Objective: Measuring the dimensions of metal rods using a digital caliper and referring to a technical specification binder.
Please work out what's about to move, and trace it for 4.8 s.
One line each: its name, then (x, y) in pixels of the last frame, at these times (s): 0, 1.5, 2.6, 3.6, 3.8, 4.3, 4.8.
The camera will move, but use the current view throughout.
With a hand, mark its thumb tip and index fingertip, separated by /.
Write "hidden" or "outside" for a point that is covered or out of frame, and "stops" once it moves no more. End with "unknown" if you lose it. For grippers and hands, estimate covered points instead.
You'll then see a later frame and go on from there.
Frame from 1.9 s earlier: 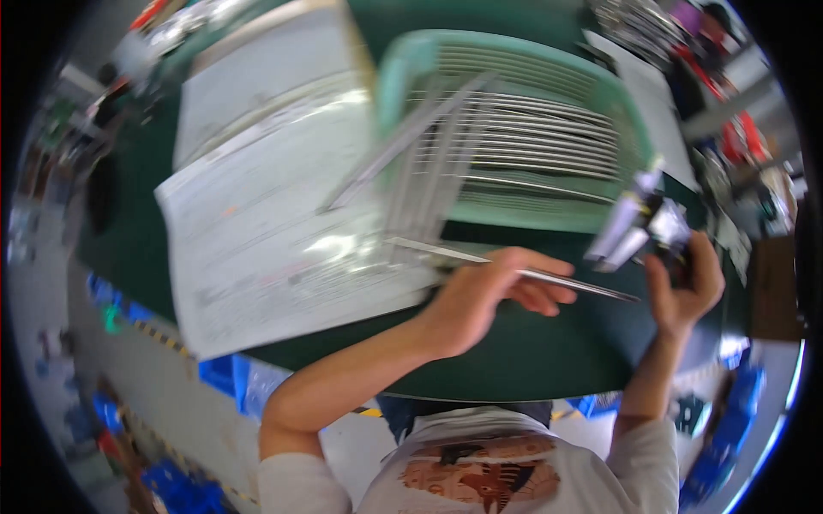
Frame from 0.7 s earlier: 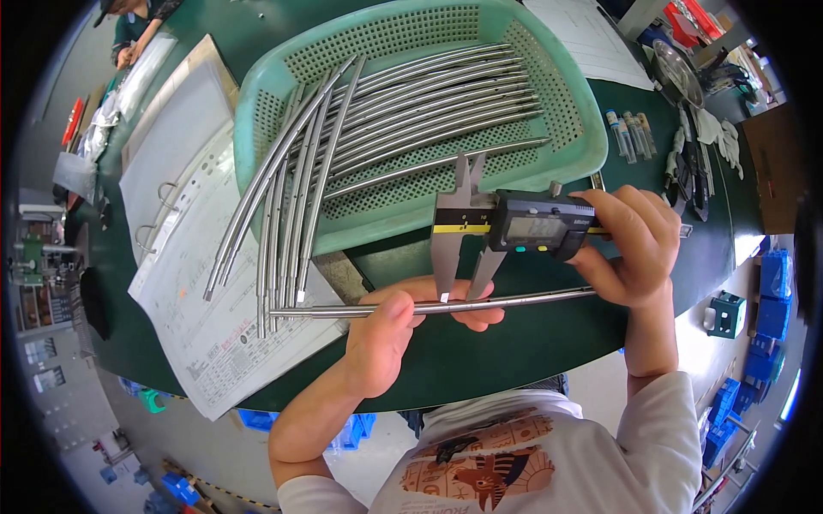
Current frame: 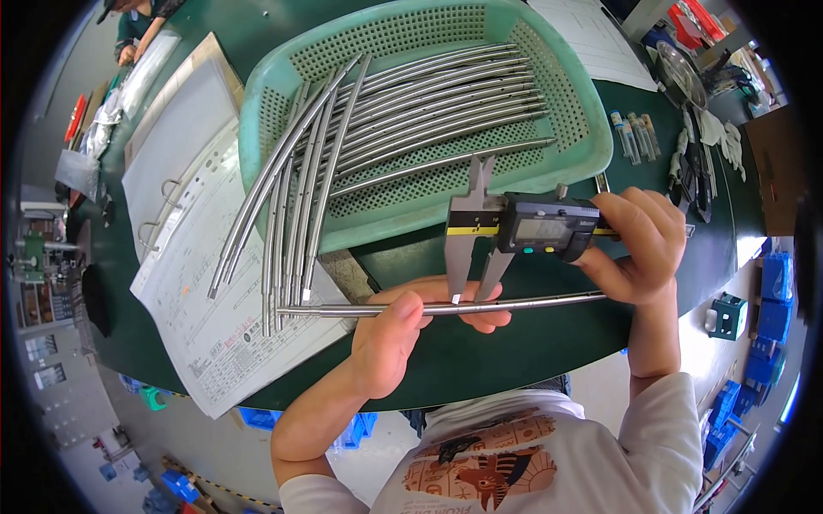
digital caliper: (553, 226) (542, 221) (616, 158) (548, 46) (543, 51) (558, 46) (562, 39)
metal rod: (445, 308) (444, 303) (463, 269) (534, 262) (540, 259) (542, 254) (542, 250)
left hand: (409, 298)/(485, 293) (409, 294)/(483, 289) (466, 256)/(520, 258) (553, 279)/(557, 269) (553, 278)/(554, 264) (554, 283)/(562, 270) (556, 285)/(563, 270)
right hand: (567, 251)/(600, 204) (568, 243)/(591, 199) (632, 197)/(640, 159) (573, 81)/(586, 80) (572, 81)/(585, 85) (586, 82)/(593, 75) (591, 78)/(597, 69)

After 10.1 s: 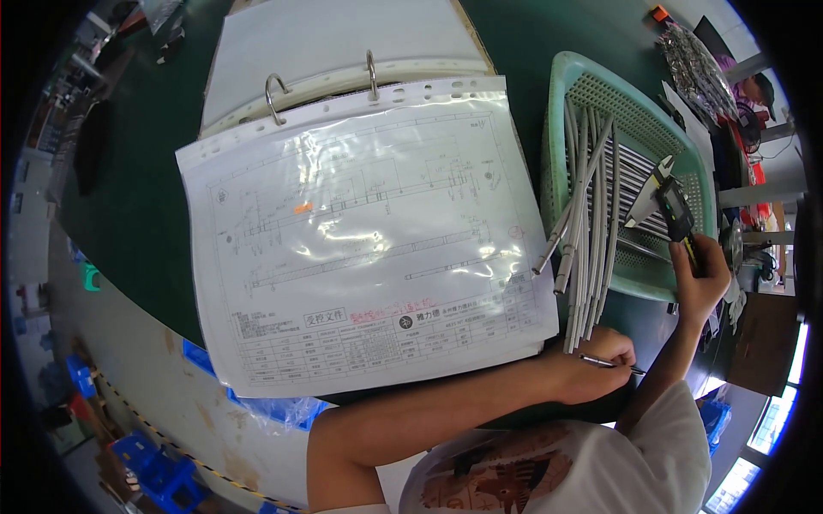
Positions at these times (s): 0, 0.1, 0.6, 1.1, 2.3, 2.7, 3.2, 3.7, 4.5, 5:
digital caliper: (678, 215) (680, 213) (665, 205) (730, 325) hidden (788, 309) hidden hidden hidden hidden
metal rod: (610, 364) (607, 363) (593, 354) (638, 351) (711, 394) (722, 384) (758, 353) (751, 365) (750, 357) (747, 359)
left hand: (622, 371)/(625, 364) (623, 369)/(624, 364) (615, 348)/(618, 356) (612, 320)/(627, 339) (718, 406)/(722, 359) (748, 359)/(736, 356) (762, 370)/(762, 336) (751, 385)/(748, 363) (749, 373)/(757, 347) (746, 372)/(755, 349)
right hand: (676, 244)/(691, 239) (677, 244)/(691, 238) (668, 233)/(688, 229) (713, 363)/(695, 350) (755, 413)/(748, 394) (773, 352)/(776, 331) unknown

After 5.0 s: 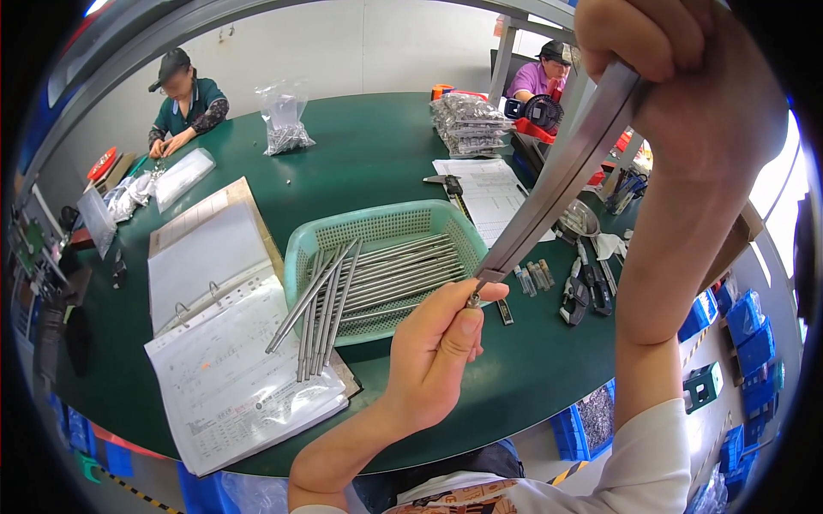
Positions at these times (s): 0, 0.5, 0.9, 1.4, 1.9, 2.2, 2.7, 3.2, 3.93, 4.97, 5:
digital caliper: (610, 103) (593, 95) (568, 101) (557, 113) (613, 96) (542, 227) (543, 248) (547, 216) (655, 119) (583, 103) (580, 104)
metal rod: (473, 303) (474, 300) (473, 303) (471, 306) (443, 289) (422, 328) (432, 331) (433, 328) (454, 300) (475, 306) (477, 307)
left hand: (473, 313)/(495, 287) (475, 311)/(495, 290) (474, 313)/(495, 295) (473, 313)/(492, 298) (451, 300)/(475, 285) (402, 279)/(424, 266) (393, 283)/(414, 268) (428, 294)/(449, 276) (461, 312)/(480, 298) (472, 314)/(489, 300) (475, 316)/(490, 301)

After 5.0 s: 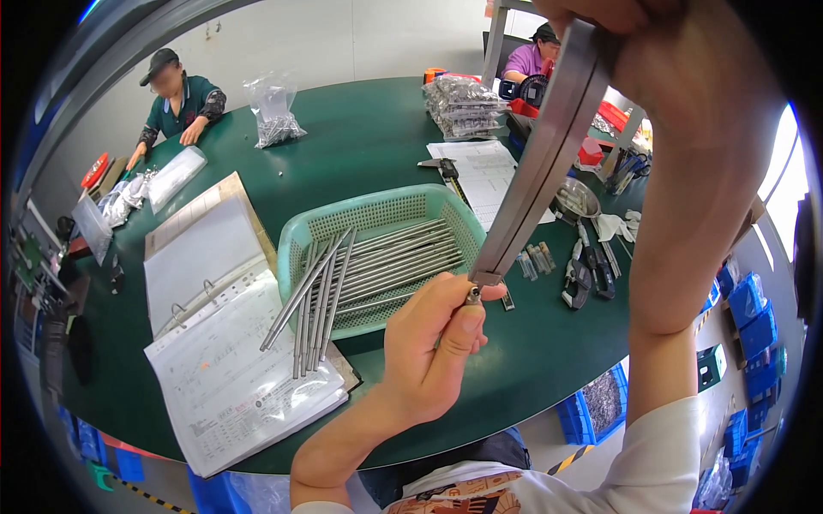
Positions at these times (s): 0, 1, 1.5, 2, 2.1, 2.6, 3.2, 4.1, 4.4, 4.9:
digital caliper: (576, 77) (552, 92) (542, 91) (535, 90) (533, 90) (523, 91) (527, 200) (524, 225) stops
metal rod: (473, 297) (461, 296) (459, 296) (458, 297) (457, 297) (456, 299) (416, 323) (451, 318) (488, 330) (494, 335)
right hand: outside (671, 29)/(658, 60) (661, 44)/(650, 76) (652, 57)/(646, 89) (649, 61)/(643, 93) (632, 73)/(632, 105) (563, 205)/(577, 203) (541, 245)/(551, 244) (541, 241)/(556, 242) (543, 246)/(561, 245)

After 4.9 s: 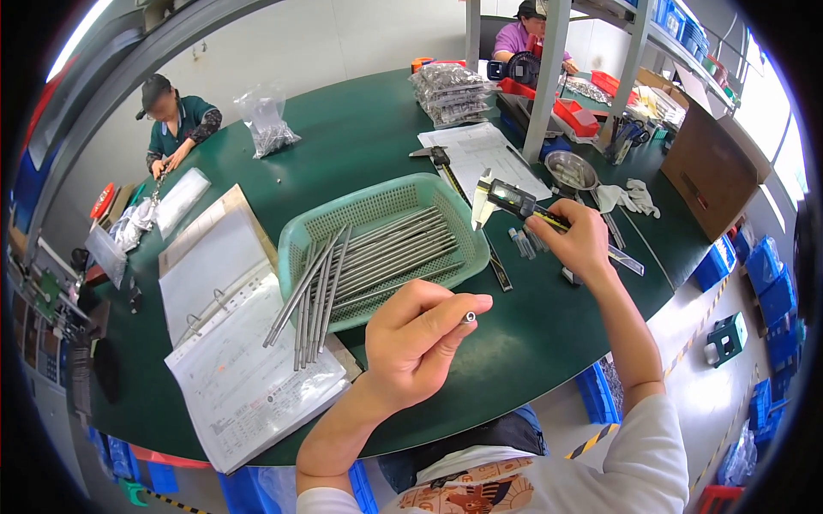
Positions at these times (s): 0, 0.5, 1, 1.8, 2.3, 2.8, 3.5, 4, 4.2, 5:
digital caliper: (517, 202) (513, 153) (490, 150) (486, 156) (482, 162) stops
metal rod: (469, 317) (345, 325) (293, 242) hidden hidden (205, 498) (424, 424) (514, 338) (498, 324) (429, 267)
left hand: (467, 318)/(483, 297) (289, 304)/(296, 259) (282, 255)/(302, 222) (361, 231)/(332, 193) (518, 408)/(520, 407) (479, 424)/(505, 426) (494, 311)/(554, 350) (469, 336)/(527, 303) (522, 334)/(572, 303) (395, 261)/(426, 268)
right hand: (532, 223)/(553, 220) (523, 170)/(534, 179) (490, 158)/(492, 164) (448, 187)/(452, 193) (254, 460)/(269, 453) (215, 507)/(247, 513) (428, 455)/(452, 461) (526, 348)/(535, 348) (528, 286)/(528, 282) (379, 238)/(383, 239)

